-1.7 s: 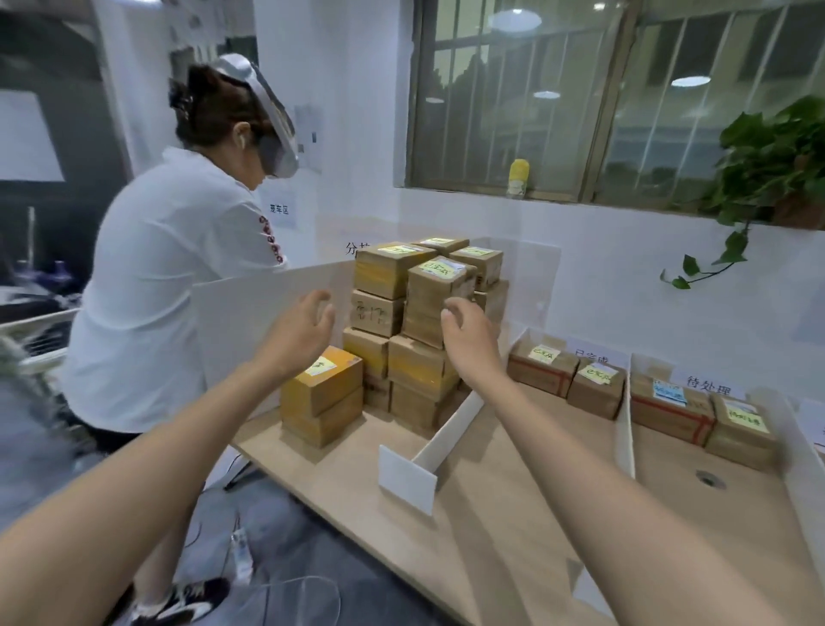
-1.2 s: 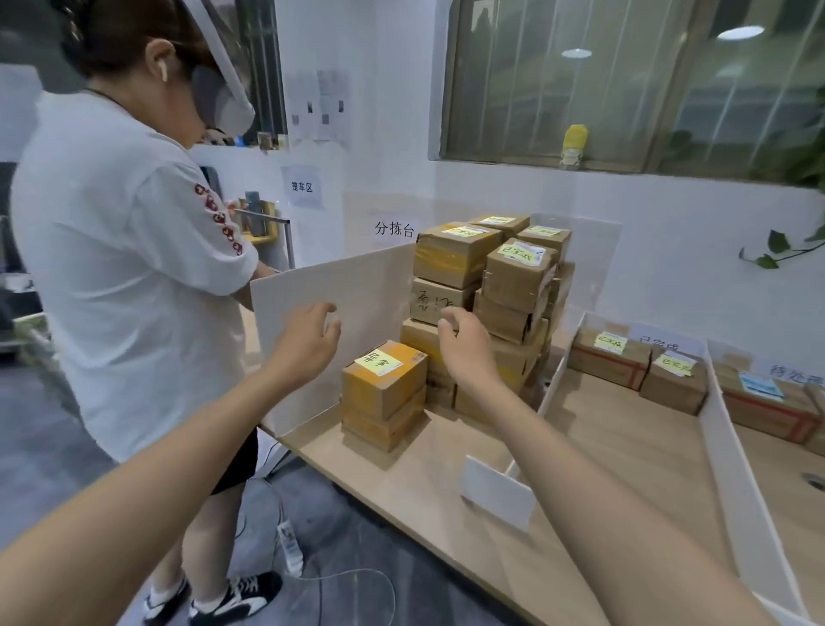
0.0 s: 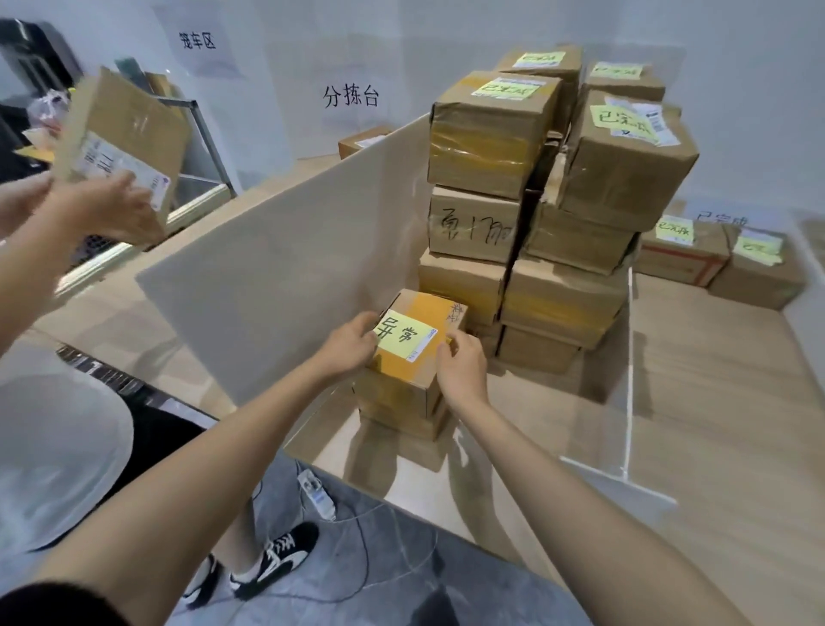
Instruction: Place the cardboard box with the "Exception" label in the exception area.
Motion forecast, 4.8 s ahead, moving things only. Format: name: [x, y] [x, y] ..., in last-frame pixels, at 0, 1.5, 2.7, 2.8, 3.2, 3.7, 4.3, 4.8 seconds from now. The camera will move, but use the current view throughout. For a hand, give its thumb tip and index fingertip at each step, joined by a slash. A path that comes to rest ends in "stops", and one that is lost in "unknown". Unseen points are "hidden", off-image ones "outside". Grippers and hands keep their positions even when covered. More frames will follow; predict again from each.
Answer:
orange-taped cardboard box labeled 异常 (Exception): [412, 351] [607, 350] hidden hidden hidden hidden hidden outside
left hand: [371, 333]/[379, 318] [527, 354]/[562, 311] unknown
right hand: [448, 339]/[446, 328] [645, 413]/[662, 363] unknown

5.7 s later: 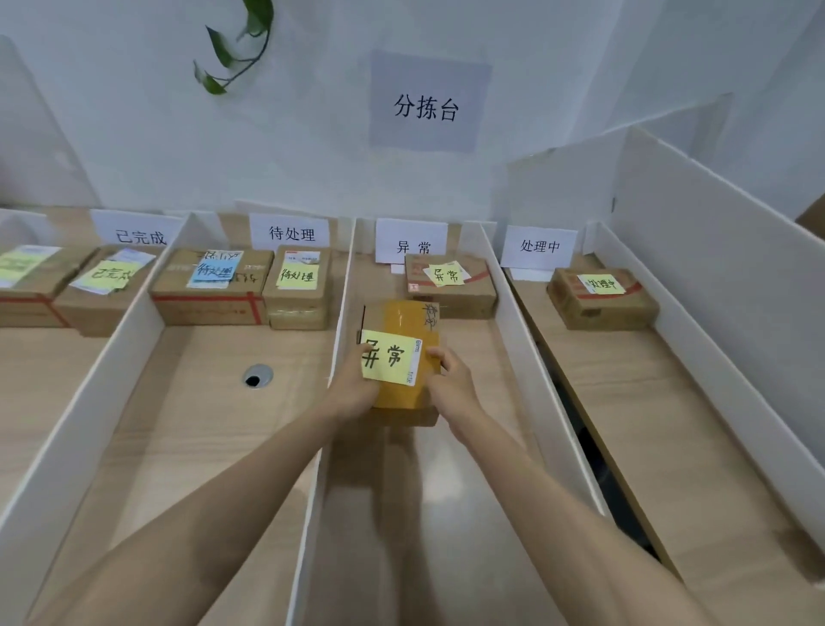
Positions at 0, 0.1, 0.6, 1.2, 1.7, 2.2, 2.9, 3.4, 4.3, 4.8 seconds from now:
orange-taped cardboard box labeled 异常 (Exception): [400, 360] [396, 357] [386, 352] [379, 332] [378, 310] [373, 287] [372, 279] [369, 295] stops
left hand: [380, 379]/[375, 344] [381, 369]/[375, 339] [372, 354]/[364, 331] [371, 360]/[373, 327] [376, 353]/[373, 322] [369, 328]/[366, 295] [357, 287]/[357, 279] [329, 252]/[328, 248] outside unknown
right hand: [429, 374]/[423, 348] [426, 367]/[420, 343] [413, 351]/[408, 331] [403, 366]/[400, 339] [392, 363]/[392, 325] [384, 331]/[385, 300] [389, 295]/[385, 284] [396, 255]/[392, 252] [233, 259]/[228, 210] unknown

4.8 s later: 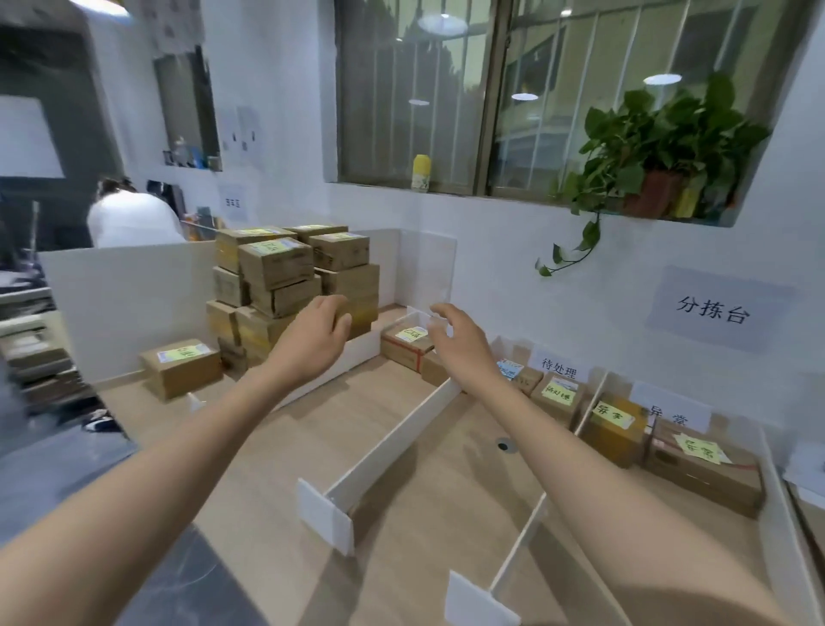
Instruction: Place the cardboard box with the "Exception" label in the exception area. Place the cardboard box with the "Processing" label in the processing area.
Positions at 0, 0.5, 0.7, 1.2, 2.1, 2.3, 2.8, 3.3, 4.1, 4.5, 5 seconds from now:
brown cardboard box labeled 处理中 (Processing): [182, 368] [182, 368] [182, 368] [182, 368] [182, 368] [182, 368] [182, 368] [182, 368] [184, 370] [185, 371] [180, 345]
left hand: [349, 312]/[344, 296] [126, 301]/[126, 285] [47, 301]/[49, 285] outside [69, 267]/[69, 259] [91, 270]/[93, 262] [124, 262]/[130, 256] [136, 303]/[146, 301] [158, 349]/[172, 347] [160, 349]/[173, 344] [143, 332]/[160, 324]
right hand: [432, 321]/[429, 303] [236, 293]/[240, 277] [161, 291]/[168, 274] [59, 296]/[72, 279] [121, 254]/[128, 244] [136, 256]/[143, 246] [147, 253]/[159, 246] [159, 301]/[173, 298] [178, 367]/[184, 358] [177, 369]/[190, 359] [165, 348]/[180, 334]

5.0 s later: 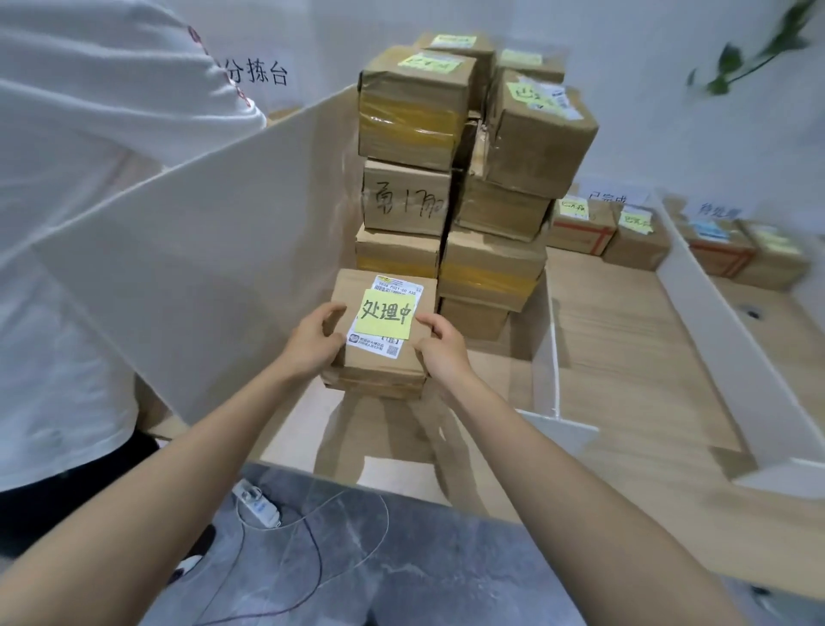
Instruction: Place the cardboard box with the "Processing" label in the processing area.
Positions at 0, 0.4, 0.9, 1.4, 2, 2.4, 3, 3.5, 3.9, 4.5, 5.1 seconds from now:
brown cardboard box labeled 处理中 (Processing): [382, 330] [463, 320] outside outside hidden outside outside outside outside outside outside
left hand: [338, 336]/[343, 307] [416, 332]/[423, 290] [769, 403]/[793, 332] outside outside outside outside outside outside outside outside
right hand: [424, 352]/[414, 317] [526, 356]/[520, 309] outside unknown

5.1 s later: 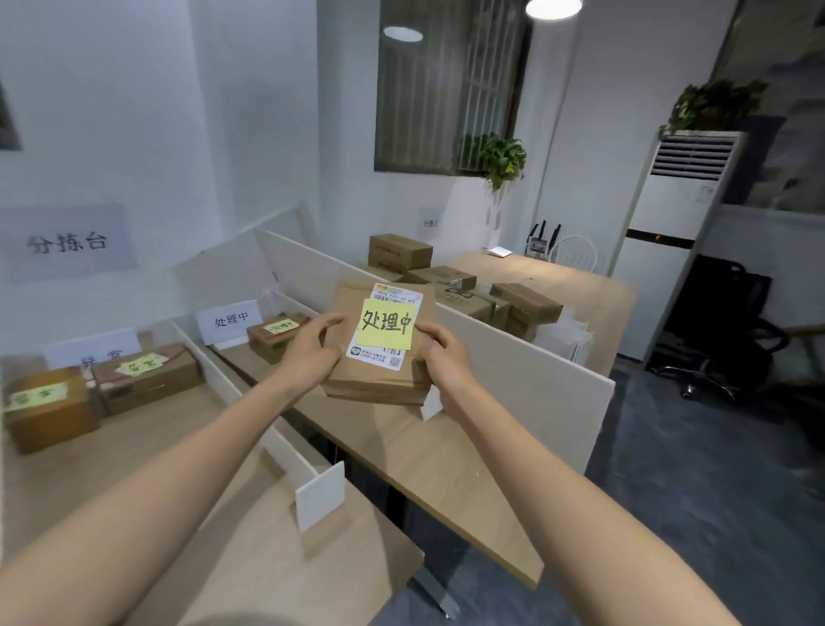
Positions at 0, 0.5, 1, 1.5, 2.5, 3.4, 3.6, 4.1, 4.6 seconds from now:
brown cardboard box labeled 处理中 (Processing): [379, 341] [371, 351] [336, 328] [306, 329] [271, 371] [265, 363] [259, 360] [244, 348] [236, 340]
left hand: [337, 347]/[345, 315] [341, 360]/[338, 334] [309, 338]/[301, 317] [283, 336]/[277, 320] [262, 375]/[247, 370] [277, 384]/[260, 369] [273, 384]/[255, 368] [256, 374]/[240, 357] [242, 362]/[230, 348]
right hand: [426, 352]/[415, 325] [407, 344]/[399, 331] [362, 320]/[357, 311] [326, 319]/[322, 313] [290, 357]/[283, 356] [292, 382]/[283, 360] [290, 381]/[276, 358] [274, 368]/[262, 347] [264, 356]/[252, 340]

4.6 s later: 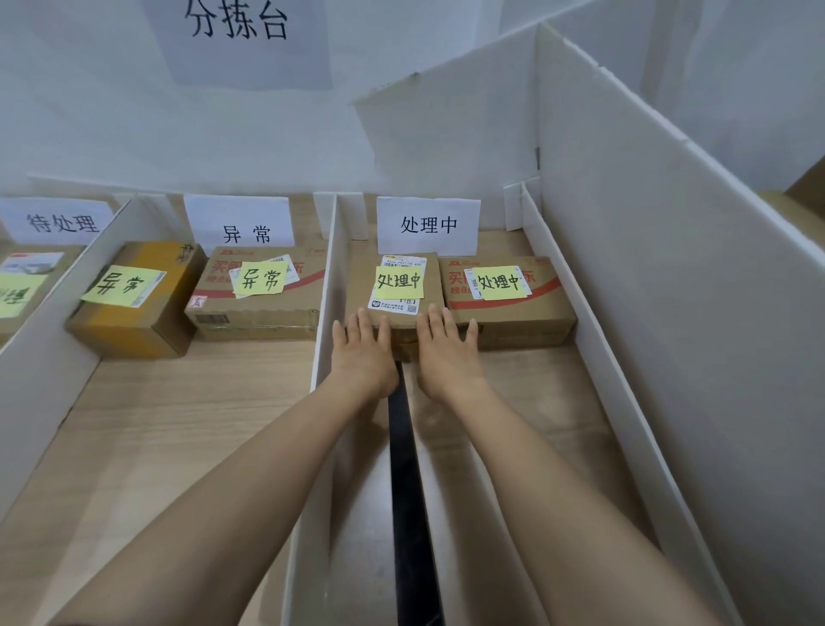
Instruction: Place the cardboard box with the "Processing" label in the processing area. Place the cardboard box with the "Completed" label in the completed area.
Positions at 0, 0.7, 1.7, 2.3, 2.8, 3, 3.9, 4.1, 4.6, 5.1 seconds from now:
brown cardboard box labeled 处理中 (Processing): [396, 297] [395, 314] [395, 314] [395, 314] [395, 314] [395, 314] hidden hidden hidden hidden
left hand: [384, 353]/[381, 308] [338, 293]/[338, 271] unknown
right hand: [429, 355]/[425, 306] [436, 288]/[429, 281] unknown

